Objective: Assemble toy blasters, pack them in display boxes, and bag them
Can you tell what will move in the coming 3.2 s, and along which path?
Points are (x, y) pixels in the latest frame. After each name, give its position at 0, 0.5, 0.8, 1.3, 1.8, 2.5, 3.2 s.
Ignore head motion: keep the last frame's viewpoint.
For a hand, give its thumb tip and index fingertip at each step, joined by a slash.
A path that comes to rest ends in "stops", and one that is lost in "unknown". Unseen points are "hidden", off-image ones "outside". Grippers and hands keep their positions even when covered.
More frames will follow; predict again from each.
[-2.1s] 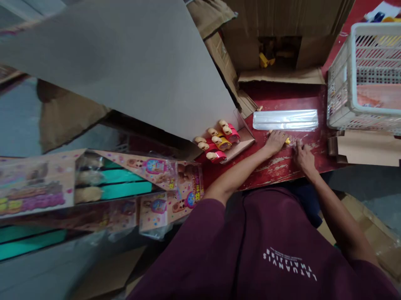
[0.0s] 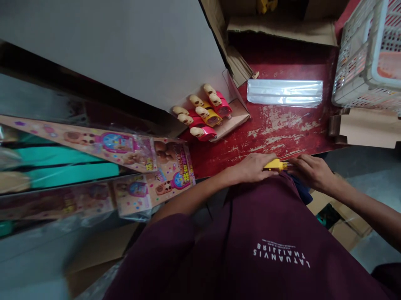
yellow toy blaster: (274, 165) (278, 163) (278, 133) (252, 143) (212, 120) (201, 120) (200, 116)
candy tube with yellow cap: (289, 165) (292, 163) (295, 146) hidden hidden hidden hidden
left hand: (276, 172)/(275, 165) (272, 167)/(275, 162) (269, 143)/(257, 123) (258, 150)/(255, 138) (210, 134)/(193, 130) (203, 134)/(194, 126) (204, 134)/(195, 130)
right hand: (288, 171)/(290, 166) (289, 167)/(290, 168) (295, 144)/(293, 152) (255, 148)/(251, 138) (223, 124)/(218, 115) (214, 123)/(212, 122) (209, 124)/(213, 117)

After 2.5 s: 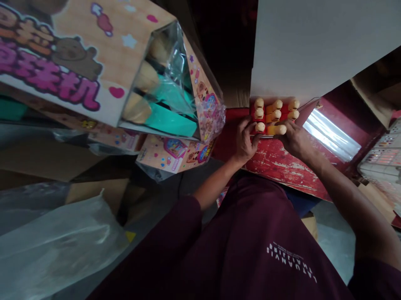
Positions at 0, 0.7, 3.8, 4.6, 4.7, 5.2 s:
teal toy blaster: hidden hidden hidden (326, 156) (312, 157) (320, 165)
teal toy blaster: hidden hidden hidden (314, 169) (317, 164) (322, 161)
teal toy blaster: hidden hidden hidden (307, 185) (308, 179) (316, 172)
left hand: (260, 136)/(255, 123) (259, 136)/(252, 126) (306, 197)/(320, 193) (331, 163)/(322, 149) (317, 163)/(311, 152) (325, 169)/(317, 162)
right hand: (276, 134)/(273, 131) (268, 130)/(273, 126) (280, 257)/(279, 260) (319, 168)/(313, 167) (322, 164)/(318, 162) outside

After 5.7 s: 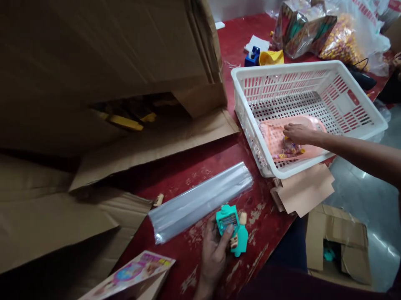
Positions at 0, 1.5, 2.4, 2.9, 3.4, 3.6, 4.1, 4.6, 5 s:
teal toy blaster: (227, 222) outside outside outside outside outside outside outside (202, 282)
candy tube with yellow cap: hidden (263, 229) outside outside outside outside outside outside (218, 295)
left hand: (229, 224)/(226, 215) outside/(185, 294) outside outside outside outside outside outside (218, 270)/(207, 254)
right hand: (288, 139)/(287, 138) (259, 217)/(264, 208) outside/(291, 281) outside outside outside outside outside (255, 212)/(257, 201)

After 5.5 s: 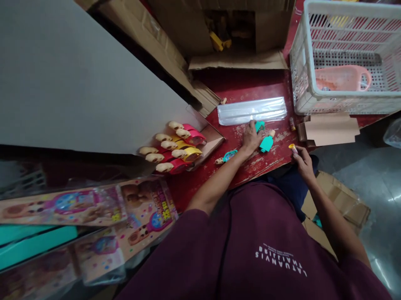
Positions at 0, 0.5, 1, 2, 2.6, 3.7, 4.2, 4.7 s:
teal toy blaster: (259, 127) (276, 168) (280, 186) (281, 188) (279, 190) (241, 137) stops
teal toy blaster: (267, 143) (267, 143) (267, 143) (267, 143) (267, 143) (267, 143) (272, 140) (275, 151)
candy tube with yellow cap: (294, 150) (295, 167) (296, 189) (297, 190) (294, 193) (251, 133) stops
candy tube with yellow cap: (292, 124) (292, 124) (292, 124) (292, 124) (292, 124) (292, 123) (292, 154) (293, 167)
left hand: (262, 131)/(257, 123) (284, 178)/(281, 167) (284, 196)/(281, 188) (283, 197)/(280, 191) (280, 198)/(280, 190) (247, 140)/(241, 129) (275, 146)/(272, 130) (276, 137)/(277, 138)
right hand: (293, 153)/(293, 148) (292, 173)/(289, 163) (296, 194)/(290, 186) (294, 193)/(290, 191) (293, 197)/(288, 191) (290, 126)/(292, 120) (293, 152)/(296, 149) (288, 169)/(292, 163)

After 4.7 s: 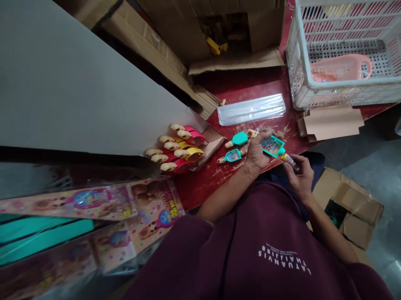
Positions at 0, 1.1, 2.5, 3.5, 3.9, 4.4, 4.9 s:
teal toy blaster: (240, 138) (240, 138) (240, 138) (240, 138) (237, 137) (247, 130) (217, 127)
teal toy blaster: (272, 146) (270, 151) (182, 124) (195, 125) (187, 122) stops
left hand: (272, 131)/(274, 133) (271, 139)/(267, 140) (232, 150)/(220, 139) (233, 154)/(223, 143) stops
right hand: (285, 163)/(290, 157) (280, 163)/(279, 164) (192, 126)/(190, 120) (198, 125)/(193, 119) (220, 134)/(218, 131) (240, 138)/(241, 129) (209, 134)/(204, 124)

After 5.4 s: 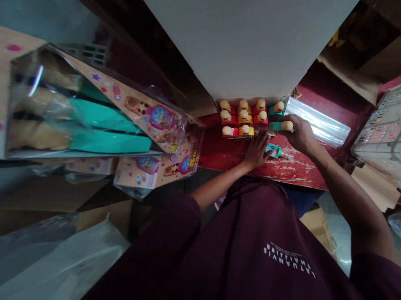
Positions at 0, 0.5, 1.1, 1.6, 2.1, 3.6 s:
teal toy blaster: (273, 151) (273, 151) (272, 152) (301, 142) (289, 135) (267, 128)
teal toy blaster: (279, 126) (275, 121) stops
left hand: (273, 152)/(272, 136) (273, 152)/(272, 136) (263, 148)/(267, 136) (266, 148)/(268, 137) (267, 148)/(269, 135) (268, 168)/(277, 159)
right hand: (281, 130)/(278, 123) (274, 124)/(275, 116) (274, 139)/(277, 129) (290, 148)/(301, 137) (277, 136)/(285, 133) (289, 177)/(290, 171)

